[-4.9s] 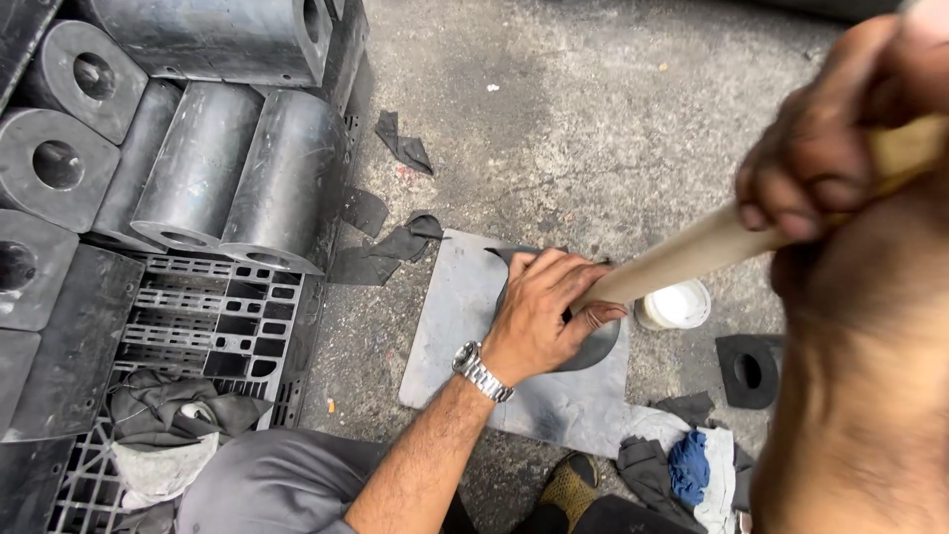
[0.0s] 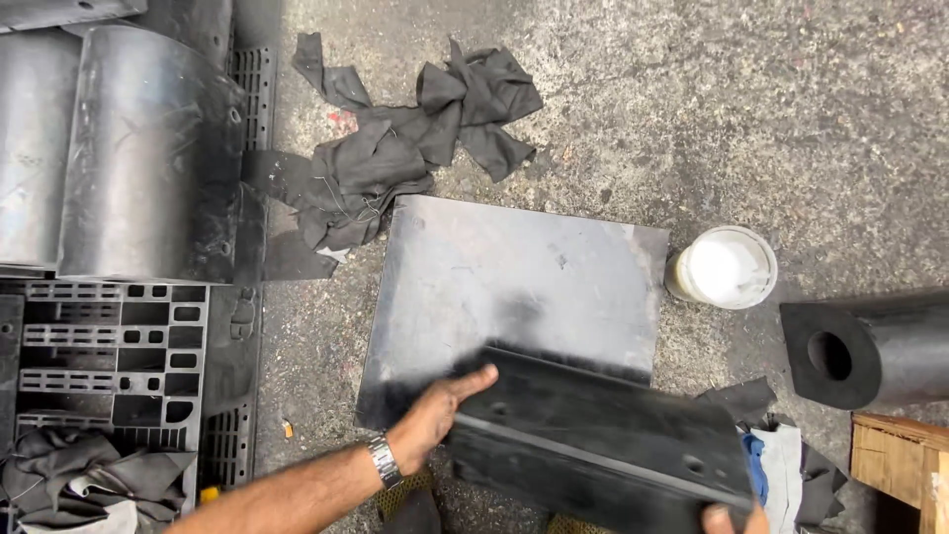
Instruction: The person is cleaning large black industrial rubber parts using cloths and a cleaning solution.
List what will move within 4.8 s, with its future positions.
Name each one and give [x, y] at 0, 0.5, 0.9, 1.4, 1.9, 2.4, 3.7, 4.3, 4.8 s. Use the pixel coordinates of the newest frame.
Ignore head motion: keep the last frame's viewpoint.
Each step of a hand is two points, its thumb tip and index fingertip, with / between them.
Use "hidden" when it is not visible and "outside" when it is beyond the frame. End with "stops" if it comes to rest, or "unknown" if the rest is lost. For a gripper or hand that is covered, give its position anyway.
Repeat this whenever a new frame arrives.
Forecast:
black D-shaped rubber fender: [596, 445] [541, 346] [530, 342] stops
blue cloth: [755, 466] [755, 466] [755, 466] [791, 515] [702, 527] [654, 510] [620, 493] [620, 487] [619, 485]
left hand: [480, 380]/[484, 407] [446, 405]/[439, 343] [418, 394]/[396, 347] [505, 482]/[504, 446] outside outside/[644, 483] [619, 482]/[603, 445] [600, 451]/[588, 448] [614, 480]/[594, 457]

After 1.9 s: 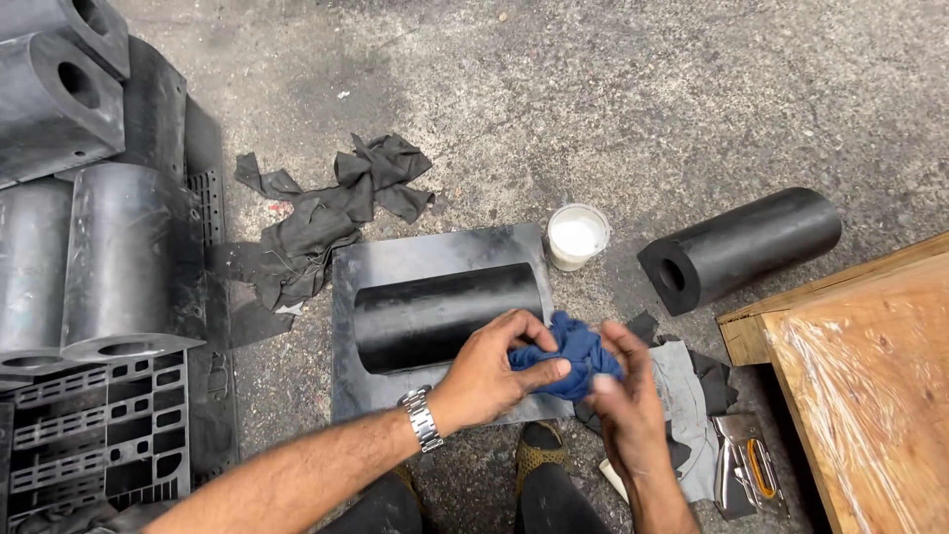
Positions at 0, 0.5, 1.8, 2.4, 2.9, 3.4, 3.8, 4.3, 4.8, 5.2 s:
blue cloth: [566, 357] [543, 368] [527, 377] [529, 377] [528, 375] [603, 232] [570, 220] [618, 218] [586, 229] [634, 217]
left hand: [567, 377]/[551, 351] [525, 369]/[527, 345] [512, 350]/[504, 342] [502, 344]/[497, 351] [509, 352]/[499, 350] [445, 379]/[445, 386] [379, 363]/[389, 366] [354, 347]/[365, 355] [355, 350]/[366, 359] [348, 347]/[360, 354]
right hand: [603, 377]/[610, 336] [585, 357]/[566, 342] [546, 383]/[545, 374] [556, 360]/[541, 357] [548, 370]/[541, 358] [595, 239]/[608, 209] [581, 231]/[570, 211] [619, 217]/[621, 197] [603, 233]/[586, 215] [647, 212]/[630, 192]

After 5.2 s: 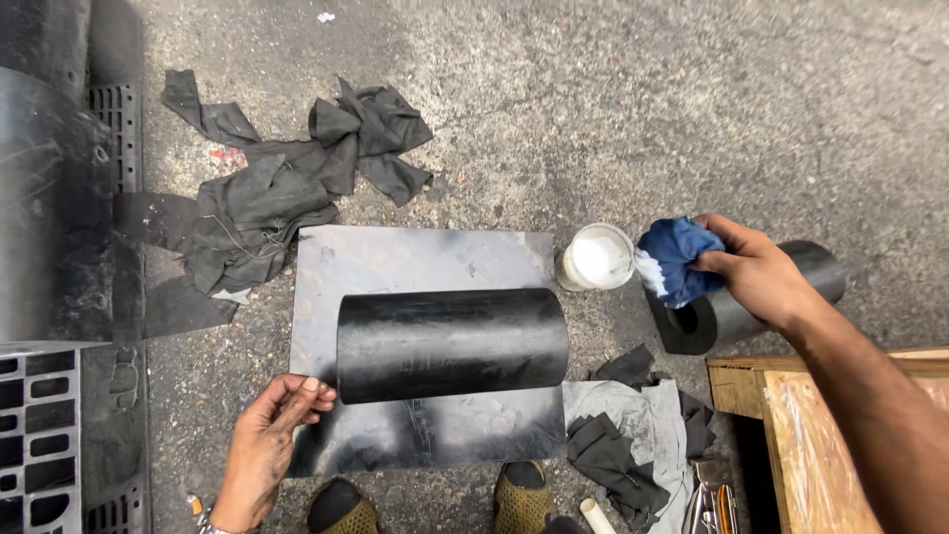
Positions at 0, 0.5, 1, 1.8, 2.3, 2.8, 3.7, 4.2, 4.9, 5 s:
black D-shaped rubber fender: [452, 344] [452, 344] [452, 344] [459, 352] [452, 341] [463, 379] [458, 344] [463, 329] [447, 359] [442, 357]
blue cloth: [678, 261] [473, 315] [450, 298] [534, 341] [464, 346] [423, 377] [318, 375] [359, 387] [453, 292] [469, 272]
left hand: [312, 385]/[326, 390] [311, 405]/[325, 402] [300, 377]/[315, 380] [286, 367]/[337, 372] [309, 384]/[317, 346] [333, 373]/[357, 374] [302, 361]/[346, 341] [344, 360]/[374, 359] [299, 404]/[314, 379] [309, 408]/[313, 372]
right hand: [698, 261]/[680, 231] [436, 340]/[455, 300] [440, 309]/[452, 290] [509, 367]/[510, 336] [449, 388]/[452, 360] [418, 401]/[416, 373] [348, 410]/[328, 393] [368, 435]/[354, 407] [447, 330]/[437, 305] [455, 317]/[451, 283]

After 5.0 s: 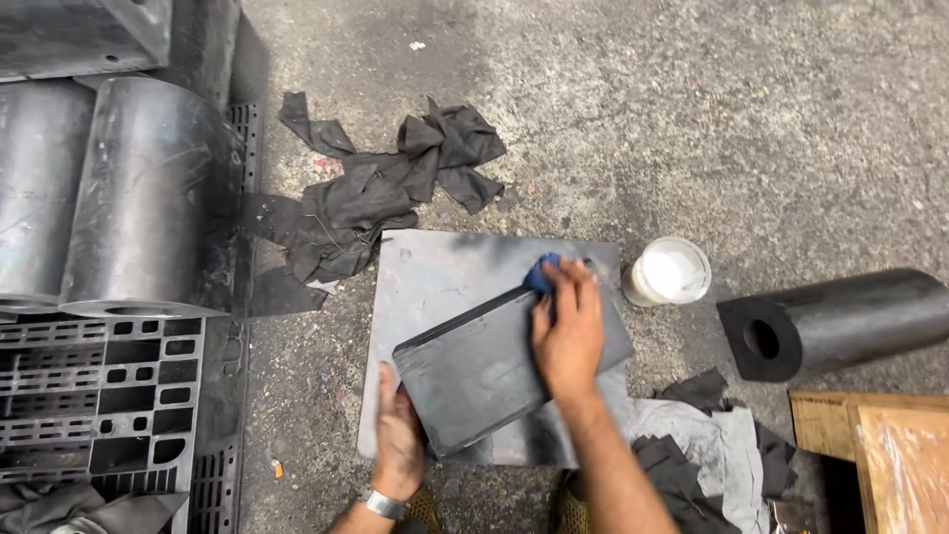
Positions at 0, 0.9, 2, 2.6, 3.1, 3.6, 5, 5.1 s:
black D-shaped rubber fender: [507, 359] [502, 356] [515, 328] [498, 337] [493, 359] [506, 351] [525, 354] [525, 349]
blue cloth: [544, 274] [576, 265] [420, 348] [557, 291] [564, 317] [555, 296] [541, 293] [394, 377]
left hand: [388, 389]/[389, 363] [392, 411]/[395, 362] [380, 380]/[398, 349] [377, 374]/[427, 363] [390, 385]/[394, 363] [378, 402]/[397, 372] [410, 425]/[407, 377] [392, 404]/[414, 365]
right hand: [528, 315]/[526, 284] [566, 304]/[555, 271] [459, 382]/[449, 358] [549, 341]/[537, 319] [548, 361]/[534, 335] [553, 324]/[549, 297] [532, 329]/[523, 301] [440, 402]/[416, 375]

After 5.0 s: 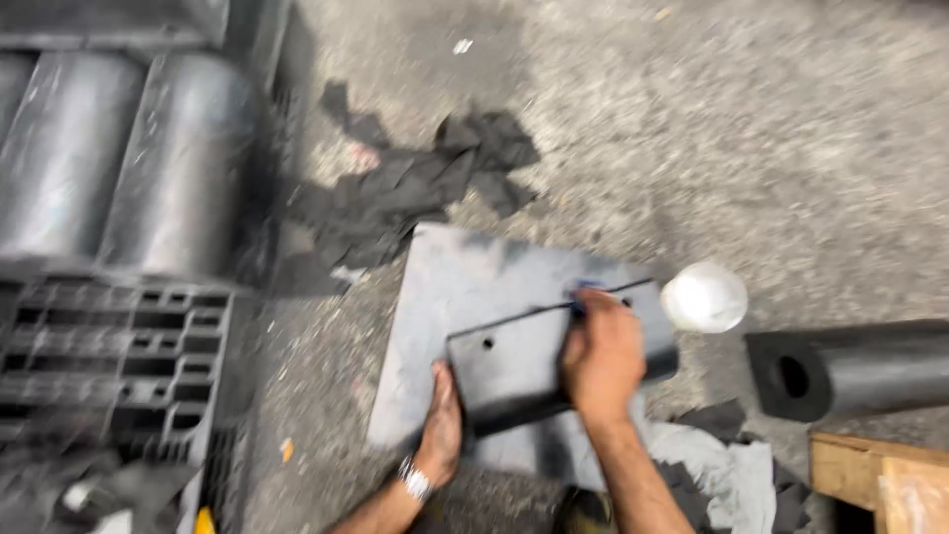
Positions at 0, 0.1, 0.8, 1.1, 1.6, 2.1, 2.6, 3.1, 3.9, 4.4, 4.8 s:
black D-shaped rubber fender: [558, 356] [560, 352] [560, 359] [548, 357] [511, 381] [513, 371] [590, 373] [573, 375] [536, 367] [529, 381] [535, 365]
blue cloth: [587, 298] [434, 362] [627, 319] [513, 388] [510, 431] [556, 425] [690, 435] [612, 397] [559, 333] [634, 446] [507, 285]
left hand: [437, 411]/[435, 366] [423, 389]/[442, 355] [446, 386]/[457, 369] [457, 382]/[462, 392] [385, 411]/[405, 391] [471, 423]/[440, 372] [590, 480]/[593, 411] [610, 465]/[583, 411] [604, 446]/[557, 396] [536, 499]/[527, 396] [595, 448]/[564, 382]
right hand: [573, 332]/[568, 303] [476, 392]/[456, 363] [621, 347]/[617, 323] [554, 408]/[546, 389] [481, 447]/[472, 426] [588, 400]/[602, 397] [680, 420]/[692, 408] [599, 383]/[631, 372] [543, 342]/[582, 333] [617, 447]/[650, 435] [502, 295]/[534, 279]

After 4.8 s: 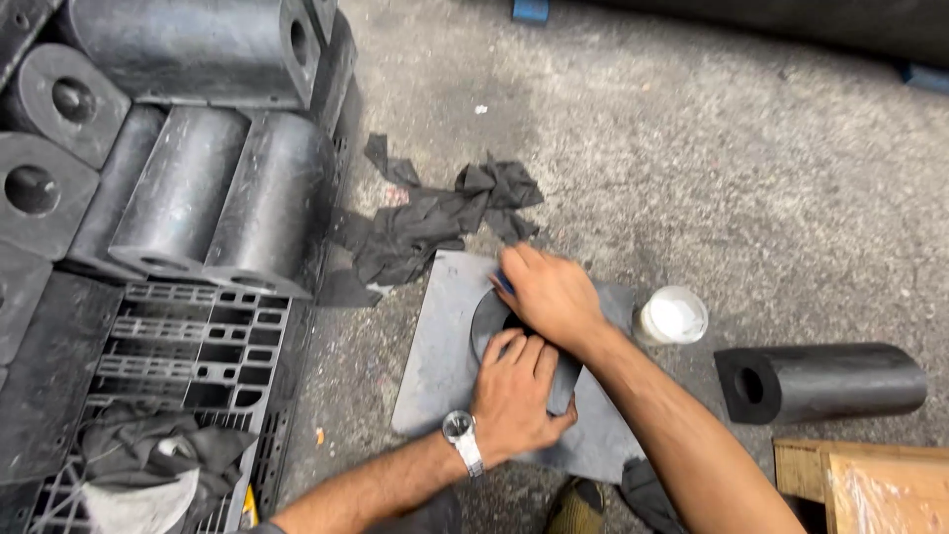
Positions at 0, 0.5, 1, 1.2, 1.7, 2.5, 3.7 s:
black D-shaped rubber fender: [525, 344] [527, 351] [532, 354] [535, 359] [491, 317] [560, 360] [555, 360]
blue cloth: [504, 280] [588, 381] [564, 349] [634, 444] [555, 413] [578, 400] hidden
left hand: [570, 408]/[547, 357] [479, 400]/[517, 364] [502, 411]/[520, 366] [550, 438]/[534, 369] [507, 335]/[483, 296] [503, 305]/[511, 292] [537, 430]/[490, 310]
right hand: [500, 288]/[524, 276] [571, 371]/[601, 366] [551, 342]/[573, 331] [626, 417]/[649, 419] [566, 382]/[548, 386] [589, 377]/[583, 359] [495, 310]/[508, 302]

